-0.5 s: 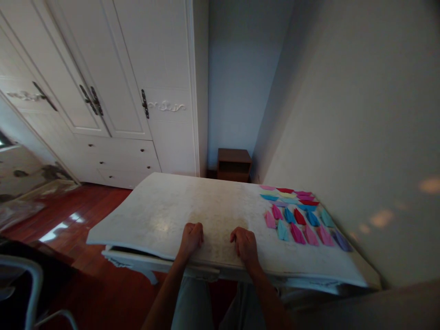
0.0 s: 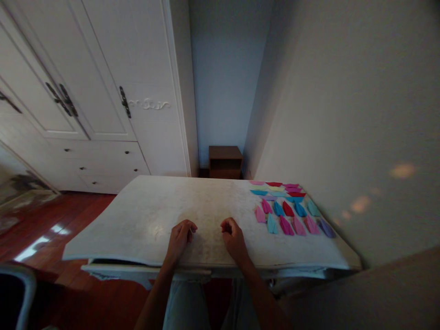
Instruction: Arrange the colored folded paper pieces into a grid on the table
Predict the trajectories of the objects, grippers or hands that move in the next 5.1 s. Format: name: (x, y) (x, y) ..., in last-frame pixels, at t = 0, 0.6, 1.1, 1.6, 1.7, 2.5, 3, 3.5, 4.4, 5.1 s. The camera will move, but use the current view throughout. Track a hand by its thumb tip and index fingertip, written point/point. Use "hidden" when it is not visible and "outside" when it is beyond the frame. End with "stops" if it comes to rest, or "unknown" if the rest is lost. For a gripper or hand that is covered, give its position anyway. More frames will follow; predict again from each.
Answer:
left hand: (191, 224)/(195, 231) (182, 239)/(183, 241) (186, 235)/(188, 235) (189, 231)/(192, 220) (188, 233)/(190, 222) (191, 226)/(191, 227) stops
right hand: (226, 234)/(222, 229) (228, 242)/(226, 243) (228, 245)/(223, 247) (226, 243)/(219, 243) (225, 243)/(219, 243) (223, 230)/(222, 217) (223, 231)/(219, 232) (224, 236)/(217, 235) (224, 235)/(216, 234) (228, 238)/(222, 236)

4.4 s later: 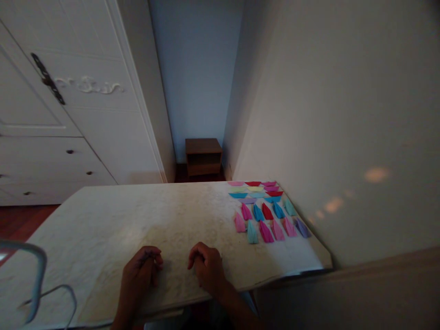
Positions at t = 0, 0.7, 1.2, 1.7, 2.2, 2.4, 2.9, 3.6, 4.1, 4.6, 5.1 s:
pink folded paper: (240, 223) (240, 223) (240, 223) (240, 223) (240, 223) (240, 223) hidden hidden (206, 224) (206, 224) (205, 220)
mint folded paper: (252, 233) (252, 233) (252, 233) (252, 233) (252, 233) (252, 233) (254, 230) (241, 237) (230, 244) stops
magenta folded paper: (246, 213) (246, 213) (246, 213) (246, 213) (246, 213) (246, 213) (239, 212) (229, 211) (228, 218) stops
pink folded paper: (236, 183) (236, 183) (236, 183) (236, 183) (236, 183) (236, 183) (236, 183) (236, 183) (236, 183) (236, 183) (225, 192)
pale green folded paper: (238, 190) (238, 190) (238, 190) (238, 190) (238, 190) (238, 190) (238, 190) (238, 190) (238, 190) (238, 190) (230, 198)
right hand: (198, 261)/(189, 262) (203, 266)/(196, 264) (287, 224)/(285, 217) (276, 215)/(283, 204) (272, 217)/(278, 207) (270, 219)/(275, 209) (269, 220)/(274, 210) (271, 218)/(275, 209) (276, 217)/(279, 210) (249, 196)/(243, 182) (227, 201)/(226, 191)

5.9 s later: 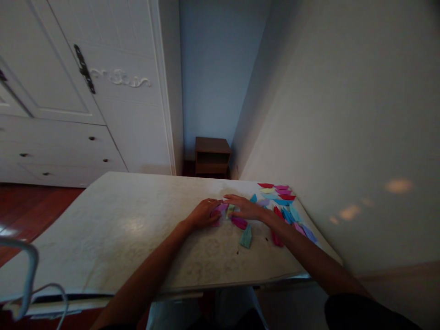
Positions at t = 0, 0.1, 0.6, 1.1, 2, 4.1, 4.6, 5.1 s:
pink folded paper: (214, 222) (215, 222) (217, 231) (218, 229) (220, 226) (217, 227) (219, 229) hidden
mint folded paper: (246, 237) (246, 237) (246, 237) (246, 237) (243, 249) (238, 224) stops
magenta folded paper: (239, 223) (240, 222) (240, 221) (239, 219) (228, 208) stops
blue folded paper: (254, 199) (254, 199) (254, 199) (254, 199) (254, 199) (254, 199) (245, 213) (243, 222)
pale green folded paper: (230, 211) (233, 211) (249, 214) (254, 212) (236, 223) (230, 217) (230, 217) (233, 215)
yellow folded paper: (267, 191) (267, 191) (267, 191) (267, 191) (267, 191) (263, 193) (249, 205) (246, 208)
lavender folded paper: (263, 203) (263, 203) (263, 203) (263, 203) (263, 203) (261, 203) (258, 223) (269, 230)
left hand: (220, 216)/(224, 203) (220, 216)/(224, 209) (223, 216)/(226, 210) (237, 230)/(238, 221) (226, 214)/(222, 200) (223, 215)/(227, 203) (226, 217)/(231, 206) (230, 224)/(234, 212)
right hand: (229, 216)/(222, 203) (232, 216)/(226, 203) (251, 218)/(248, 209) (253, 231)/(248, 220) (242, 235)/(237, 229) (260, 198)/(260, 192) (250, 215)/(247, 208) (251, 220)/(243, 211)

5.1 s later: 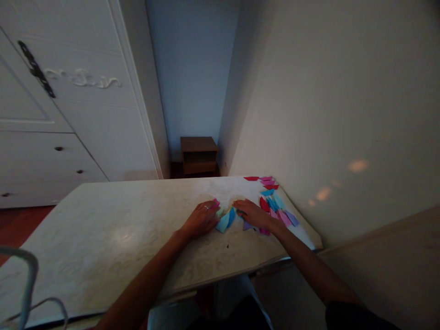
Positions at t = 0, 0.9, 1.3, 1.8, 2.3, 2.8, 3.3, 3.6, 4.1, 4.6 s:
magenta folded paper: (264, 231) (264, 231) (264, 231) (264, 231) (264, 231) (264, 231) (265, 223) (264, 219) (253, 203) (235, 205)
blue folded paper: hidden (255, 208) (235, 216) (231, 217) stops
left hand: (219, 221)/(222, 209) (223, 227)/(226, 221) (222, 226)/(224, 219) (221, 226)/(223, 212) (228, 232)/(231, 216) (229, 235)/(231, 224) (227, 232)/(230, 223) (226, 230)/(229, 218) (224, 228)/(227, 211) (225, 232)/(229, 220)
right hand: (239, 214)/(231, 206) (256, 212)/(253, 205) (240, 210)/(240, 204) (248, 220)/(246, 212) (247, 216)/(239, 207) (248, 206)/(239, 199) (265, 227)/(256, 212) (263, 228)/(255, 212) (250, 209)/(246, 196) (232, 207)/(230, 198)

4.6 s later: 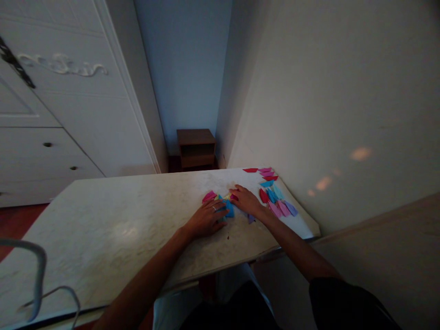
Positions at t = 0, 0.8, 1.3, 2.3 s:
magenta folded paper: (234, 197) (245, 204) (245, 204) (235, 206)
left hand: (225, 224)/(228, 212) (223, 223)/(225, 208) (220, 218)/(221, 203) (240, 219)/(239, 206)
right hand: (231, 199)/(230, 190) (245, 212)/(237, 194) (259, 209)/(256, 197) (266, 211)/(264, 201)

